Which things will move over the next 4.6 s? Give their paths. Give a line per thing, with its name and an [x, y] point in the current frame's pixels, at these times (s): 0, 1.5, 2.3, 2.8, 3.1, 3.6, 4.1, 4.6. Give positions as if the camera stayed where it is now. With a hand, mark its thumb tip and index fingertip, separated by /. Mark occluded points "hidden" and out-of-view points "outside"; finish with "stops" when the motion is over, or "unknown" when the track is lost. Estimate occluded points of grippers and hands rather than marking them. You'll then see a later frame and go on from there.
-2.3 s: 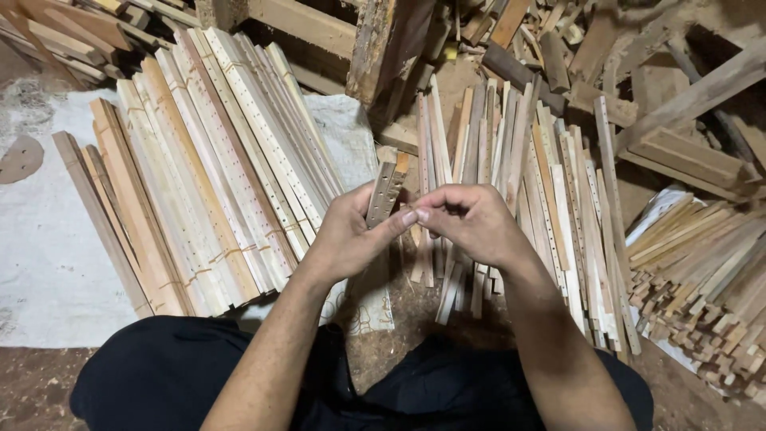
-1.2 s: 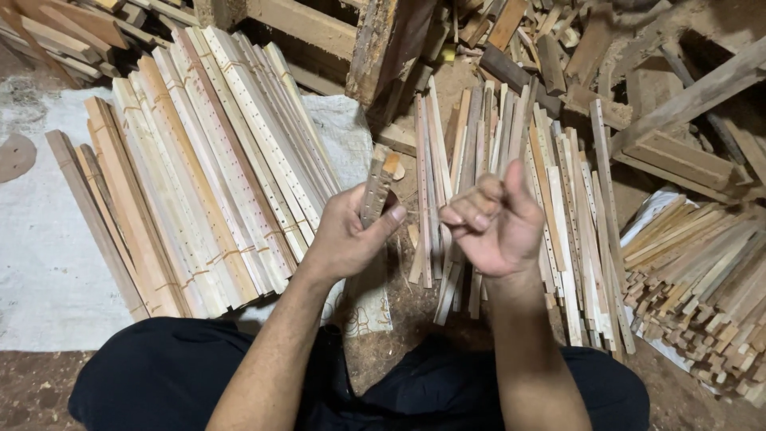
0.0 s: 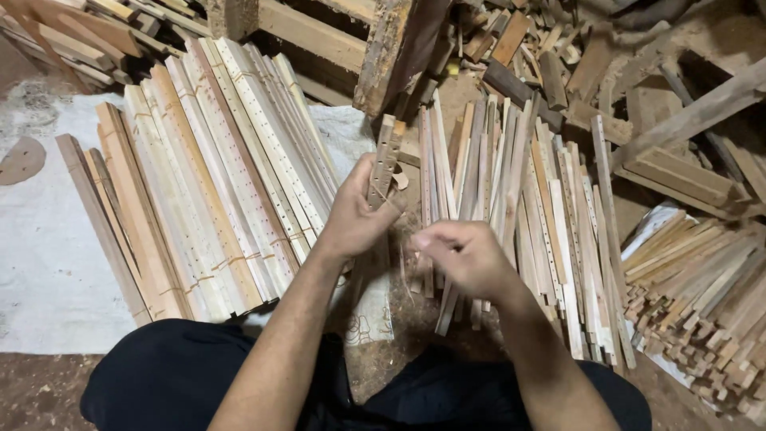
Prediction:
pair of drilled wooden sticks, tan and grey: [381, 180] [323, 202] [386, 192] [372, 169] [374, 165] [379, 169] [385, 203] [421, 191]
rubber band: [381, 192] [232, 176] hidden hidden hidden hidden hidden hidden
rubber band: hidden hidden hidden hidden hidden [396, 198] [407, 205] [443, 201]
left hand: [408, 200]/[395, 166] [237, 175]/[242, 161] [397, 187]/[399, 175] [385, 178]/[382, 163] [385, 175]/[384, 165] [388, 178]/[393, 171] [399, 203]/[408, 193] [423, 209]/[424, 210]
right hand: [420, 237]/[409, 248] [431, 217]/[408, 217] [370, 270]/[365, 260] [370, 239]/[371, 234] [357, 222]/[360, 222] [397, 200]/[396, 197] [417, 186]/[418, 195] [458, 138]/[435, 130]

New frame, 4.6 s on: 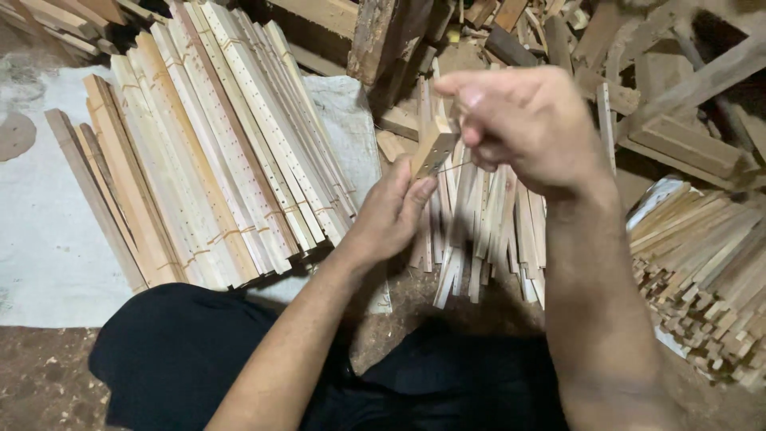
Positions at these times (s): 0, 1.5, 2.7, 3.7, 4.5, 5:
pair of drilled wooden sticks, tan and grey: [425, 162] [370, 147] [280, 131] [150, 185] [139, 194] [139, 194]
pair of drilled wooden sticks, pink and brown: [417, 147] [417, 147] [417, 147] [417, 147] [417, 147] [436, 152]
rubber band: [449, 168] [398, 165] hidden hidden hidden hidden
left hand: [427, 179]/[427, 182] [381, 158]/[373, 126] [277, 156]/[266, 140] [176, 245]/[170, 238] [342, 189]/[348, 184] [401, 195]/[404, 193]
right hand: [465, 100]/[441, 92] [444, 185]/[436, 183] [321, 285]/[314, 268] [182, 274]/[179, 271] [388, 224]/[385, 213] [430, 242]/[436, 243]

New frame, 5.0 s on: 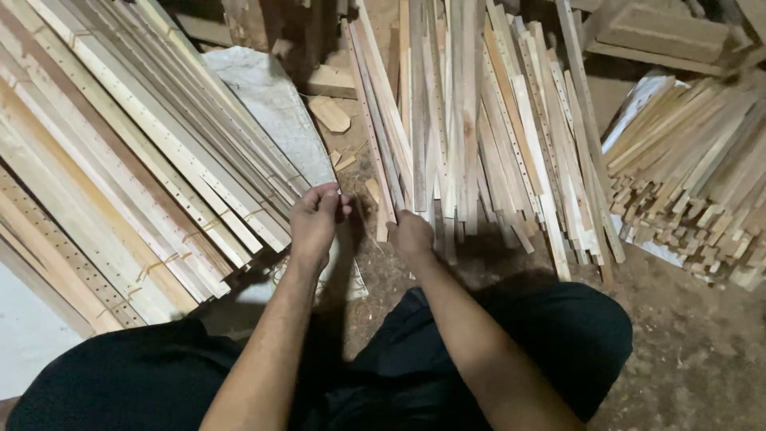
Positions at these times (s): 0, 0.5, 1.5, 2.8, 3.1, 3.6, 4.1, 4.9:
pair of drilled wooden sticks, pink and brown: [367, 126] [389, 129] [397, 129] [226, 202] [233, 192] [257, 202] [266, 212] [289, 228]
rubber band: hidden hidden hidden hidden hidden hidden [351, 185] [374, 189]
left hand: [330, 193]/[336, 187] [387, 192]/[373, 193] [378, 190]/[383, 195] [272, 192]/[266, 160] [281, 194]/[274, 159] [302, 201]/[294, 165] [307, 213]/[307, 175] [338, 220]/[339, 215]
right hand: [391, 225]/[399, 223] [389, 224]/[395, 215] [385, 235]/[387, 221] [316, 269]/[315, 251] [362, 254]/[362, 258] [370, 277]/[378, 278] [367, 186]/[369, 176] [427, 93]/[386, 88]

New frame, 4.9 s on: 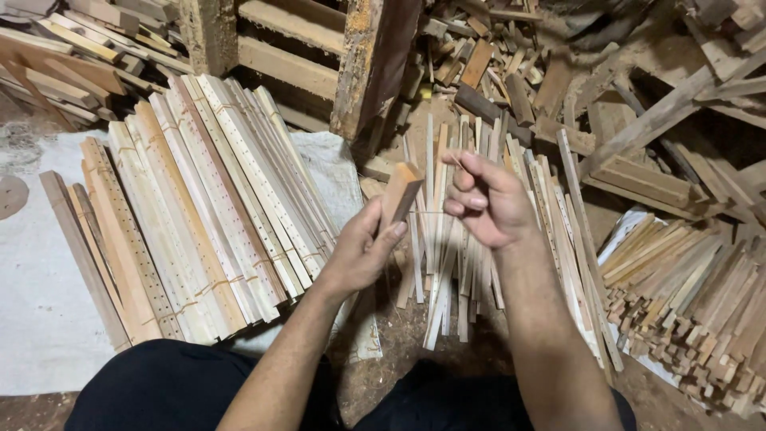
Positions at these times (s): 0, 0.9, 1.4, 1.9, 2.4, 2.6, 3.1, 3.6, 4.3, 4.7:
pair of drilled wooden sticks, pink and brown: [395, 210] [427, 216] [382, 200] [330, 218] [499, 154] [400, 212] [386, 201] [372, 189] [372, 206] [389, 214]
rubber band: [429, 212] [452, 211] [382, 210] [244, 197] hidden hidden hidden hidden hidden hidden
rubber band: hidden hidden hidden hidden hidden hidden hidden hidden [405, 238] [413, 217]
left hand: [403, 228]/[402, 227] [438, 236]/[430, 215] [401, 217]/[384, 178] [257, 195]/[273, 183] [414, 216]/[408, 183] [411, 216]/[410, 184] [394, 211]/[392, 183] [383, 196]/[379, 174] [398, 221]/[384, 191] [409, 235]/[405, 210]
right hand: [471, 157]/[446, 152] [465, 148]/[449, 157] [420, 227]/[415, 219] [425, 224]/[394, 217] [417, 242]/[417, 218] [381, 276]/[371, 258] [391, 298]/[390, 293] [388, 308]/[390, 307] [418, 235]/[418, 234] [426, 218]/[423, 222]

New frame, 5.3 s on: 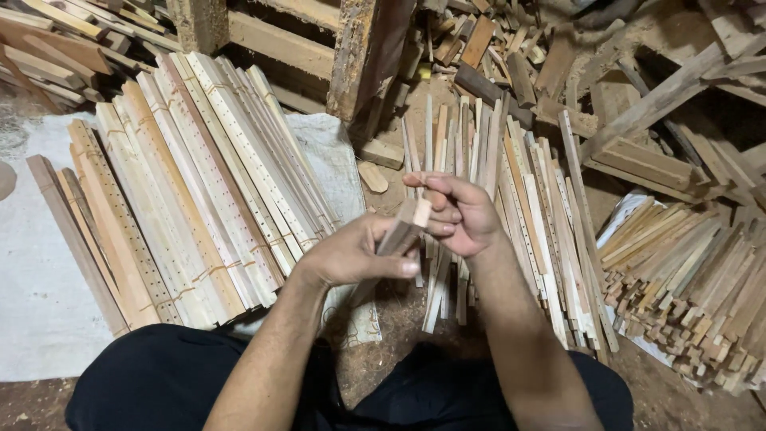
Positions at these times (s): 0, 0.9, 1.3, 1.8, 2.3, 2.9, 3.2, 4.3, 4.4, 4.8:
pair of drilled wooden sticks, pink and brown: [401, 236] [378, 219] [428, 221] [402, 196] [390, 207] [263, 165] [185, 188] [136, 233] stops
rubber band: [419, 198] [419, 219] [425, 222] [396, 205] [382, 213] hidden hidden hidden hidden hidden
left hand: [409, 270]/[413, 257] [395, 242]/[393, 218] [441, 240]/[433, 222] [407, 223]/[403, 199] [412, 224]/[391, 184] [263, 203]/[267, 198] [202, 234]/[188, 226] [168, 251]/[162, 246] [209, 231]/[211, 222] [368, 225]/[366, 219]
right hand: [434, 181]/[402, 175] [455, 217]/[450, 225] [452, 174]/[433, 185] [414, 213]/[412, 202] [367, 276]/[365, 267] [293, 275]/[291, 254] [218, 281]/[206, 265] [206, 311]/[210, 318] [235, 293]/[243, 299] [416, 261]/[413, 257]

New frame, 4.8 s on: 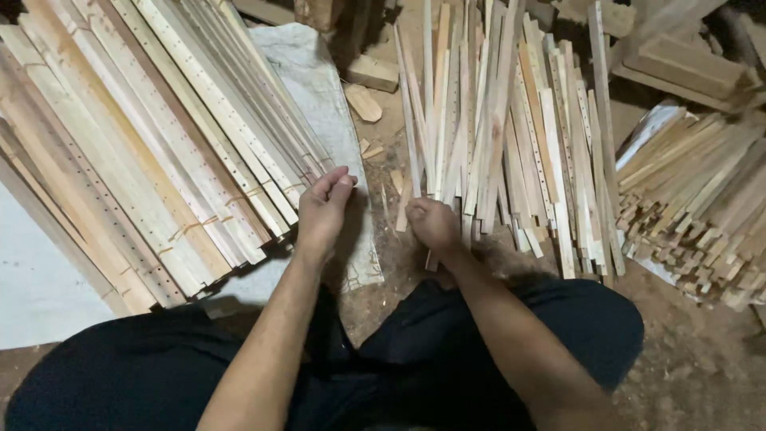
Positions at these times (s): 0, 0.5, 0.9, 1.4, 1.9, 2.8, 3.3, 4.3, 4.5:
pair of pale drilled wooden sticks: [408, 120] [404, 133] [407, 130] [390, 133] [388, 139] [423, 133] [356, 133] [302, 118] [301, 125]
left hand: [347, 181]/[345, 172] [378, 181]/[380, 178] [394, 193]/[395, 196] [392, 183]/[398, 195] [388, 196]/[398, 204] [391, 220]/[405, 230] [344, 174]/[356, 176] [306, 150]/[310, 132] [305, 163]/[311, 150]
right hand: [408, 212]/[405, 207] [414, 213]/[423, 216] [416, 209]/[424, 210] [427, 195]/[428, 190] [423, 196]/[430, 198] [405, 186]/[407, 174] [373, 235]/[364, 210] [355, 231]/[349, 220] [364, 234]/[363, 224]

